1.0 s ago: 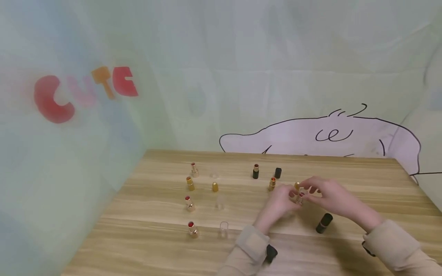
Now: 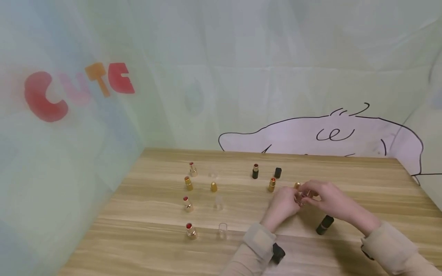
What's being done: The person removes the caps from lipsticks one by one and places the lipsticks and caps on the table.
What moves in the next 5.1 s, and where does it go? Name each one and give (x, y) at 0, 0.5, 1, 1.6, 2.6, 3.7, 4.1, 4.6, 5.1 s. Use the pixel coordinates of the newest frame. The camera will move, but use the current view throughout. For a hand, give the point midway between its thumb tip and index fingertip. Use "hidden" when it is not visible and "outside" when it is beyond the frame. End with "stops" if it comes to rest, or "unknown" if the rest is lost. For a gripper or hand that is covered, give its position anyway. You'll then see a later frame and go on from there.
rose-gold lipstick: (300, 197) (303, 198) (310, 197) (307, 200) (296, 194) (294, 199) stops
clear lipstick cap: (306, 195) (312, 196) (319, 195) (324, 196) (323, 193) (311, 201) stops
left hand: (291, 204) (294, 202) (297, 202) (293, 204) (285, 200) (285, 203) (282, 204) stops
right hand: (290, 195) (301, 194) (313, 193) (320, 192) (313, 188) (303, 195) stops

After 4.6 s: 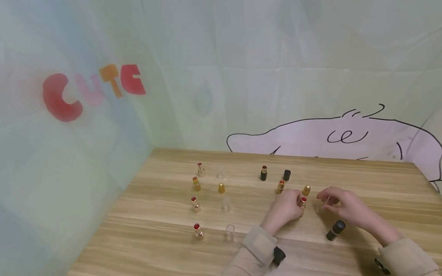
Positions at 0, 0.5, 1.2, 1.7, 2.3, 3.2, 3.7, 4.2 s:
left hand: (291, 207) (290, 208) (280, 217) (286, 227) (307, 230) (320, 229) (324, 229) (326, 232)
right hand: (310, 202) (310, 200) (326, 197) (327, 212) (320, 221) (321, 222) (322, 223) (324, 225)

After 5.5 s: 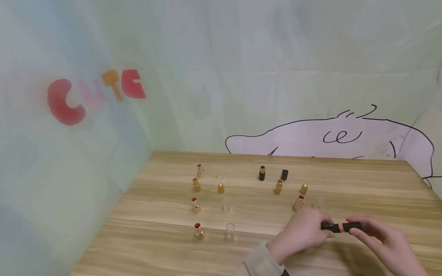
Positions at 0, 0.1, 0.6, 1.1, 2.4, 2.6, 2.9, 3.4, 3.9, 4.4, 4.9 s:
black and pink lipstick: (331, 227) (331, 228) (331, 230) (330, 231) (332, 233) (331, 233) (330, 231) (326, 227) (321, 225) (319, 227) hidden
black lipstick cap: (352, 226) (352, 227) (352, 230) (350, 230) (353, 231) (355, 230) (360, 228) (361, 228) (360, 227) (358, 234) hidden
left hand: (325, 230) (325, 230) (325, 233) (324, 234) (319, 237) (318, 235) (317, 233) (315, 230) (312, 229) (310, 232) unknown
right hand: (337, 222) (337, 223) (337, 225) (336, 227) (340, 228) (343, 228) (345, 224) (346, 223) (344, 223) (339, 232) unknown

